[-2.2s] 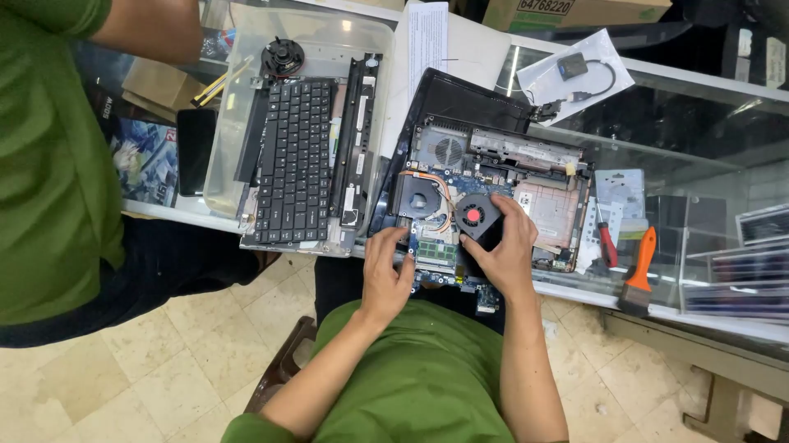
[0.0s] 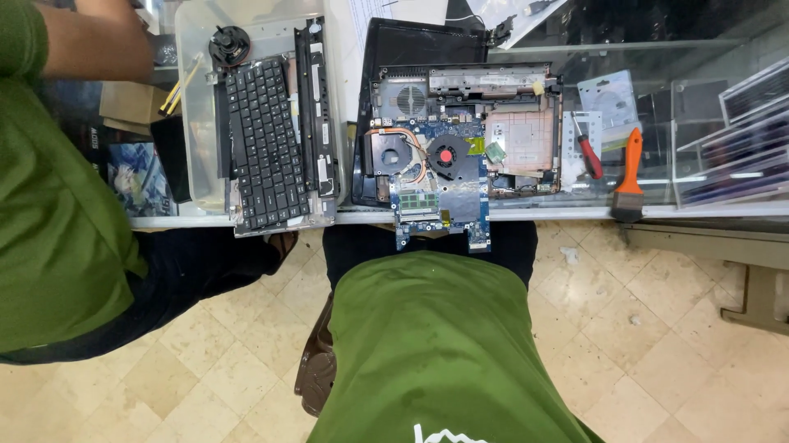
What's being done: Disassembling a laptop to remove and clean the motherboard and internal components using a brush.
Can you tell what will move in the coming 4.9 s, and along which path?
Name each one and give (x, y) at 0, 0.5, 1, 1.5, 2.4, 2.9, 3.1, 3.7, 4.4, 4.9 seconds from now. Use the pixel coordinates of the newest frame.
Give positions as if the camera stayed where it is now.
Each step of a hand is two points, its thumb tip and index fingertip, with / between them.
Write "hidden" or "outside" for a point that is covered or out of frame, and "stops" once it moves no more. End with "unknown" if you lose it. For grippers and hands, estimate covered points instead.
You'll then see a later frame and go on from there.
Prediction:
orange-handled brush: (630, 177) (630, 177) (630, 177) (630, 168) (634, 153) (662, 178) (623, 181) (517, 182) (517, 180) (478, 164)

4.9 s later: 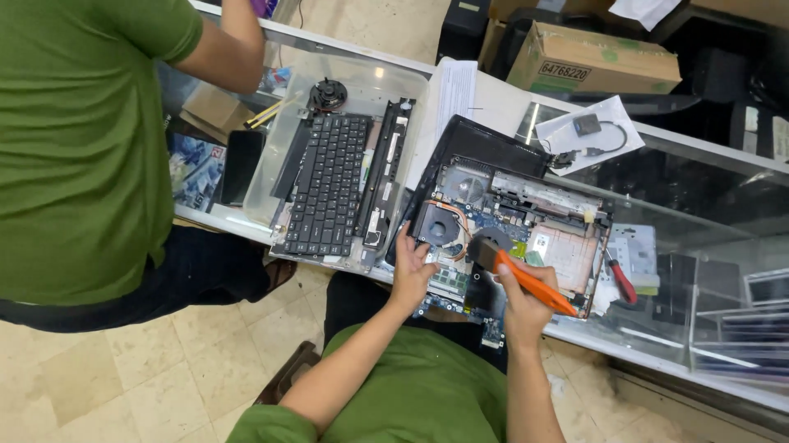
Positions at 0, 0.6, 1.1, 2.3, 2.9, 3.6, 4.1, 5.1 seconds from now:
orange-handled brush: (518, 273) (465, 250) (447, 252) (446, 263) (460, 256) (486, 255) (483, 264) (533, 312)
left hand: (435, 268)/(406, 223) (438, 269)/(408, 223) (435, 269)/(404, 222) (431, 268)/(401, 223) (435, 266)/(404, 220) (430, 270)/(401, 221) (437, 260)/(404, 220) (440, 258)/(420, 214)
right hand: (502, 265)/(519, 271) (451, 244)/(459, 246) (437, 247)/(442, 244) (429, 263)/(429, 256) (440, 258)/(447, 251) (475, 249)/(476, 249) (478, 260)/(476, 259) (510, 301)/(511, 299)

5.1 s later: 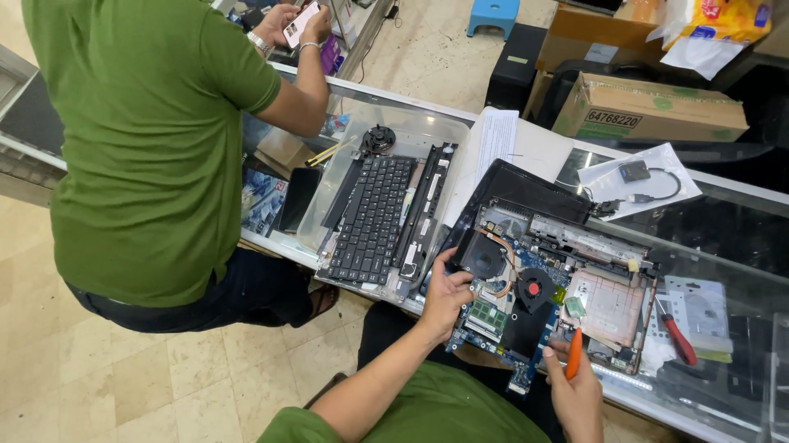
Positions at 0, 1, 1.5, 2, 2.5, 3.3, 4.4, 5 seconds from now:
orange-handled brush: (573, 362) (636, 408) (622, 407) (650, 398) outside (550, 354) (626, 374) (571, 354)
blue laptop motherboard: (508, 306) (552, 339) (541, 341) (537, 322) (541, 286) (534, 273) (524, 287) (526, 285)
left hand: (477, 296)/(459, 252) (494, 309)/(494, 294) (491, 307)/(493, 293) (476, 292)/(470, 282) (477, 296)/(464, 283) (474, 293)/(461, 280) (473, 280)/(465, 276) (478, 303)/(455, 278)
right hand: (549, 348)/(552, 346) (613, 388)/(614, 381) (607, 391)/(608, 379) (633, 368)/(626, 358) outside/(677, 423) (541, 348)/(547, 340) (621, 344)/(617, 345) (551, 337)/(553, 340)

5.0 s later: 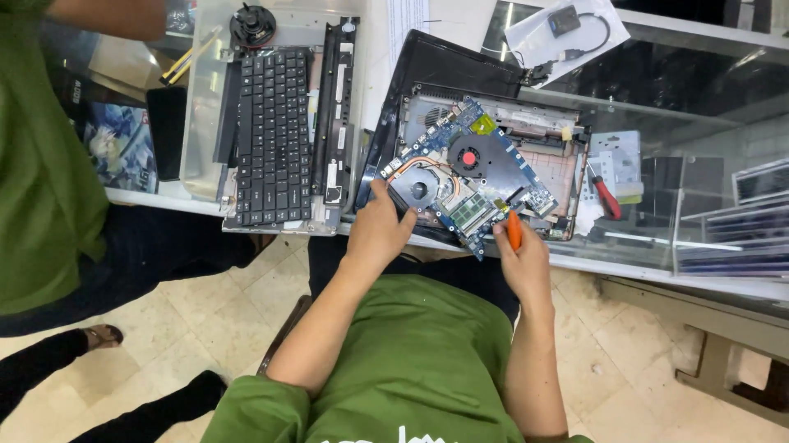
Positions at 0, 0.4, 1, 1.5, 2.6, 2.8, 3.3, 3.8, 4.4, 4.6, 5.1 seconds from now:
orange-handled brush: (514, 239) (516, 247) (528, 231) (465, 210) (480, 198) (482, 199) (512, 202) (505, 228) (482, 224) (458, 213) (456, 208)
black and silver cooling fan with red sticker: (469, 158) (468, 156) (426, 152) (434, 156) (461, 158) (458, 154) (450, 160) (448, 164) stops
left hand: (416, 214)/(386, 191) (485, 186)/(473, 126) (404, 142)/(425, 123) (419, 148)/(436, 134) (447, 160)/(440, 130) (435, 158)/(437, 127) (431, 168)/(442, 128) (425, 162)/(441, 132) (424, 156)/(444, 131) stops
right hand: (494, 228)/(496, 229) (496, 230)/(497, 229) (550, 227)/(525, 213) (461, 208)/(460, 198) (473, 202)/(478, 187) (473, 201)/(479, 187) (508, 202)/(512, 194) (509, 220)/(504, 220) (469, 212)/(460, 195) (447, 208)/(450, 169) (444, 206)/(446, 170)

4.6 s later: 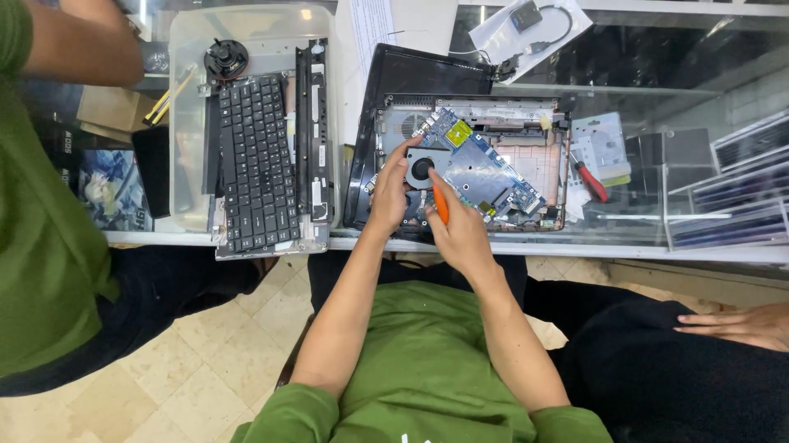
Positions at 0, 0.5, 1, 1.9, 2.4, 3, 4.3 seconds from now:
orange-handled brush: (443, 214) (440, 210) (441, 209) (443, 209) (429, 224) (442, 209) (434, 215)
left hand: (399, 160)/(417, 136) (403, 158)/(420, 138) (402, 158)/(418, 139) (414, 166)/(427, 142) (411, 162)/(426, 141) stops
right hand: (432, 211)/(430, 172) (428, 209)/(426, 174) (425, 210)/(427, 177) (435, 212)/(439, 167) (425, 236)/(418, 186) (434, 212)/(432, 174) (417, 219)/(434, 175)

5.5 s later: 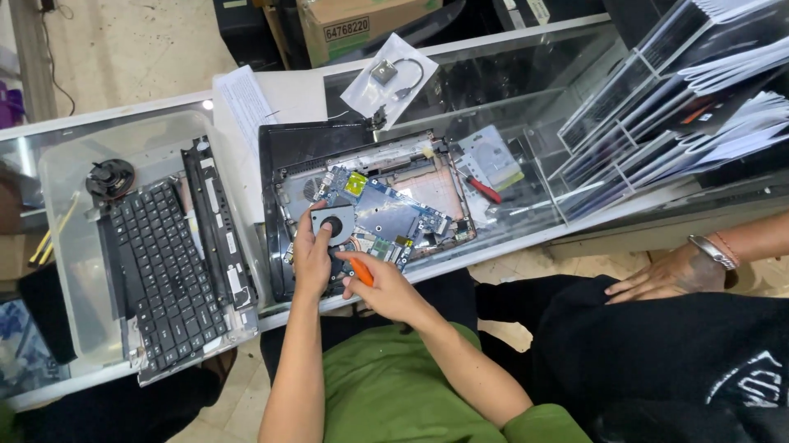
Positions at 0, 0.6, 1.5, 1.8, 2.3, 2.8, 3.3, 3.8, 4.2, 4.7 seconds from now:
orange-handled brush: (364, 276) (383, 256) (381, 251) (383, 252) (463, 302) (441, 290) (456, 267) (444, 269) stops
left hand: (325, 226)/(324, 201) (335, 226)/(312, 201) (337, 224)/(313, 203) (329, 233)/(317, 203) (331, 245)/(310, 206) (319, 229)/(301, 198) (324, 231)/(304, 210) (312, 228)/(305, 205) (305, 227)/(305, 205) (324, 249)/(307, 202)
right hand: (347, 283)/(336, 258) (372, 260)/(365, 234) (374, 258)/(365, 233) (375, 259)/(365, 236) (438, 304)/(425, 289) (417, 283)/(407, 269) (440, 257)/(433, 252) (429, 252)/(427, 244) (429, 253)/(427, 248) (422, 263)/(417, 255)

